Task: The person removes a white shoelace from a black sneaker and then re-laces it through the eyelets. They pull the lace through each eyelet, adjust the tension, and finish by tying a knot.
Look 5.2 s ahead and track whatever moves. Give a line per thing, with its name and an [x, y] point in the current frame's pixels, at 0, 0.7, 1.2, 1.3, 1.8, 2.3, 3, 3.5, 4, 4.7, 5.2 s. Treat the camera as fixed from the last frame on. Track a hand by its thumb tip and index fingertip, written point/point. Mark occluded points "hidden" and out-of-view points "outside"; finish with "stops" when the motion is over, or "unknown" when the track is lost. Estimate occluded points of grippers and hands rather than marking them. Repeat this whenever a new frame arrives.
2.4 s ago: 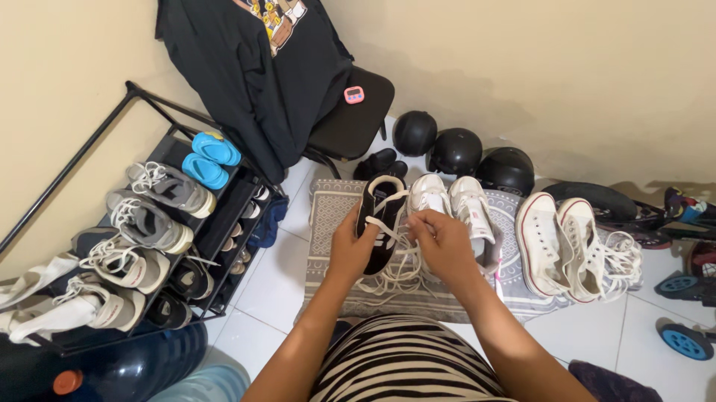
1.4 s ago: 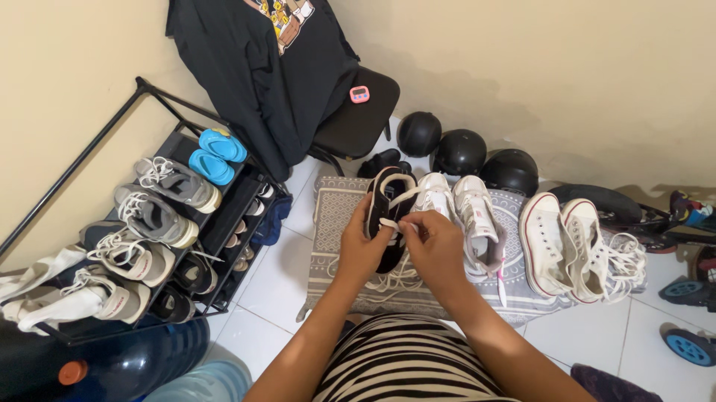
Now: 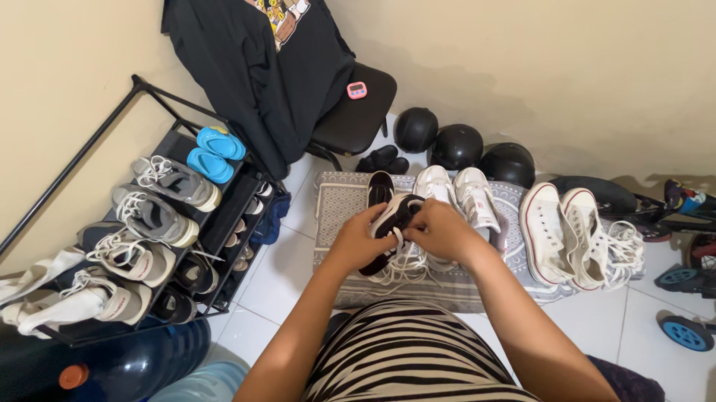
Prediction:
black sneaker with white stripe: [389, 232] [380, 240] [380, 241] [380, 239] [376, 235] [378, 242] [375, 250] [379, 243] [385, 229] [388, 220] [396, 213]
white shoelace: [397, 236] [413, 226] [388, 240] [391, 240] [410, 221] [390, 240] [389, 245] [409, 237] [391, 227] [396, 214] [400, 211]
left hand: [396, 239]/[384, 204] [379, 244]/[377, 217] [384, 242]/[384, 217] [384, 242]/[385, 217] [376, 238]/[379, 214] [384, 244]/[387, 219] [383, 251]/[391, 233] [381, 245]/[390, 228] [387, 236]/[391, 213] [395, 226]/[383, 203] [401, 225]/[395, 205]
right hand: [407, 233]/[408, 230] [503, 168]/[498, 167] [407, 232]/[410, 223] [405, 236]/[407, 225] [493, 171]/[492, 174] [404, 229]/[405, 224] [410, 246]/[405, 245] [444, 227]/[450, 221] [403, 236]/[403, 223] [403, 219]/[404, 209] [410, 222]/[413, 219]

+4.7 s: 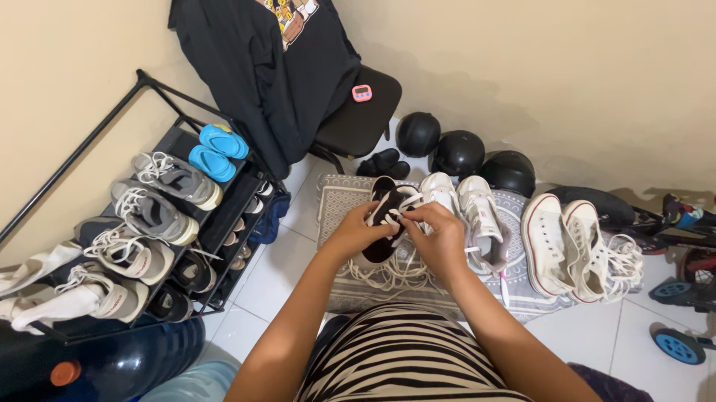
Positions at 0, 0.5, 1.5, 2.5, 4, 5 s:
black sneaker with white stripe: [387, 222] [394, 216] [390, 199] [388, 193] [390, 196] [395, 183]
white shoelace: [396, 217] [400, 214] [405, 194] [406, 189] [406, 192] [407, 175]
left hand: [394, 228]/[382, 205] [400, 227]/[394, 207] [402, 216]/[391, 187] [406, 209]/[376, 169] [397, 214]/[391, 182] [394, 184]/[400, 192]
right hand: [403, 222]/[404, 212] [410, 224]/[413, 222] [420, 209]/[419, 204] [419, 203]/[423, 195] [428, 220]/[422, 202] [415, 207]/[415, 196]

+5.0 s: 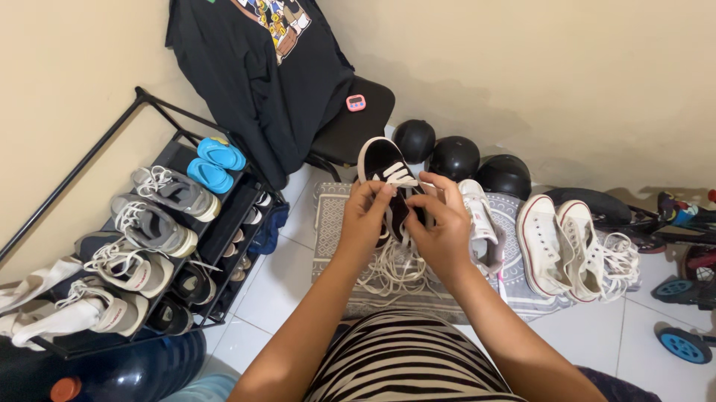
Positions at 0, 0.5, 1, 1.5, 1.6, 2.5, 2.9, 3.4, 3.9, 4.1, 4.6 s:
black sneaker with white stripe: [389, 188] [390, 188] [387, 188] [394, 185] [397, 185] [403, 177] [406, 183] [374, 186] [370, 195] stops
white shoelace: [401, 180] [397, 188] [392, 186] [398, 188] [401, 187] [406, 180] [418, 183] [387, 189] [374, 198] [377, 198] [386, 195]
left hand: [388, 189]/[394, 197] [382, 191]/[383, 207] [399, 211]/[380, 197] [396, 214]/[379, 177] [401, 214]/[372, 161] [386, 203]/[371, 152] [368, 173]/[384, 164] [354, 179]/[370, 163] [331, 175]/[372, 162] [336, 176]/[375, 164] [350, 178]/[370, 170]
right hand: [409, 211]/[408, 200] [408, 219]/[406, 211] [411, 234]/[407, 230] [401, 210]/[421, 190] [405, 203]/[423, 192] [423, 192]/[435, 192] [431, 195]/[445, 191] [410, 223]/[409, 210] [408, 217]/[411, 223] [411, 218]/[423, 220] [405, 224]/[403, 229]

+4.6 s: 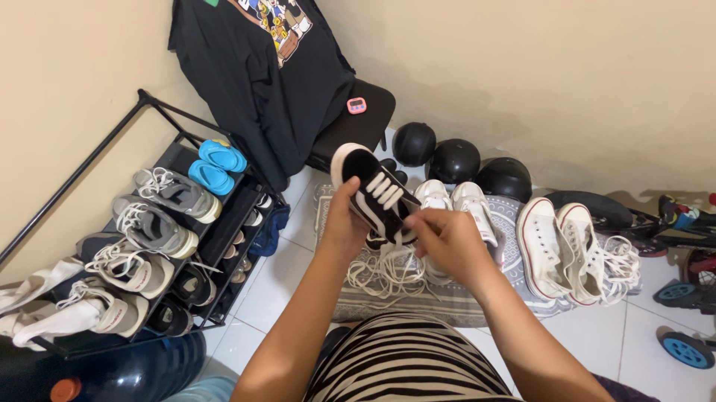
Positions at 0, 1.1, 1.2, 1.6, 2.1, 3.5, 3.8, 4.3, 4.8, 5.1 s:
black sneaker with white stripe: [376, 194] [327, 176] [313, 174] [364, 186] [366, 190] [407, 174] [401, 178] [405, 191] [373, 196] [374, 196]
white shoelace: [389, 197] [365, 185] [355, 182] [376, 191] [380, 193] [407, 175] [401, 177] [410, 189] [383, 197] [385, 194]
left hand: [354, 180]/[374, 171] [312, 170]/[304, 157] [299, 170]/[292, 157] [340, 180]/[357, 159] [342, 176]/[365, 166] [394, 188]/[391, 153] [392, 186]/[384, 155] [384, 202]/[375, 166] [362, 178]/[357, 170] [360, 183]/[350, 176]
right hand: [409, 225]/[406, 231] [438, 232]/[431, 229] [443, 240]/[434, 237] [405, 218]/[401, 206] [426, 209]/[428, 198] [412, 188]/[424, 164] [410, 191]/[421, 161] [422, 196]/[422, 172] [404, 207]/[411, 206] [400, 216]/[405, 211]

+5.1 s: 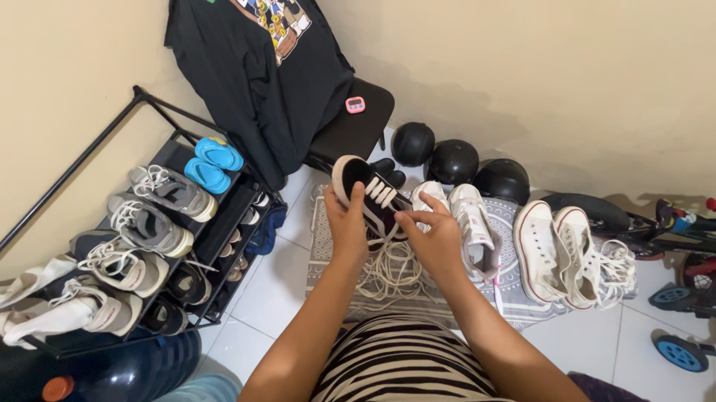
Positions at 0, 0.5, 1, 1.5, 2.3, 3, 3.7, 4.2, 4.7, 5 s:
black sneaker with white stripe: [371, 198] [364, 197] [367, 194] [355, 188] [312, 194] [398, 209] [411, 223] [407, 219] [408, 211] [405, 210]
white shoelace: [383, 195] [376, 200] [376, 196] [373, 191] [374, 211] [404, 204] [409, 209] [410, 205] stops
left hand: [357, 184]/[348, 177] [341, 191]/[334, 190] [372, 199]/[345, 188] [379, 202]/[313, 182] [330, 207]/[274, 186] [391, 211]/[386, 201] [388, 211]/[396, 216] [389, 205]/[394, 210] [399, 210]/[400, 211] [401, 211]/[402, 208]
right hand: [398, 218]/[403, 213] [395, 225]/[394, 231] [395, 230]/[391, 226] [401, 228]/[394, 229] [507, 213]/[509, 227] [417, 203]/[413, 198] [407, 213]/[411, 208] [404, 217]/[408, 214] [404, 216]/[406, 211] [410, 215]/[413, 211]

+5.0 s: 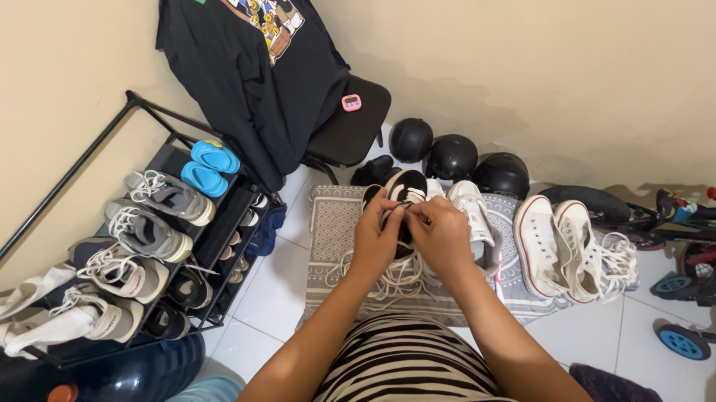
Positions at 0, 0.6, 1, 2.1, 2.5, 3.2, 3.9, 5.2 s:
black sneaker with white stripe: [405, 209] [405, 213] [395, 240] [398, 261] [396, 264] [394, 212] [387, 193] [337, 201]
white shoelace: [412, 200] [409, 209] [411, 231] [419, 236] [403, 255] [407, 212] [401, 201] [362, 204]
left hand: [401, 210]/[402, 207] [398, 211]/[398, 206] [406, 229]/[406, 225] [396, 246]/[397, 246] [396, 249]/[398, 247] [386, 235]/[382, 199] [385, 226]/[385, 194] [332, 202]/[330, 191]
right hand: [410, 214]/[413, 210] [418, 205]/[418, 200] [419, 220]/[416, 219] [455, 188]/[456, 185] [411, 246]/[405, 240] [413, 223]/[414, 234] [405, 218]/[406, 218] [452, 230]/[451, 228]

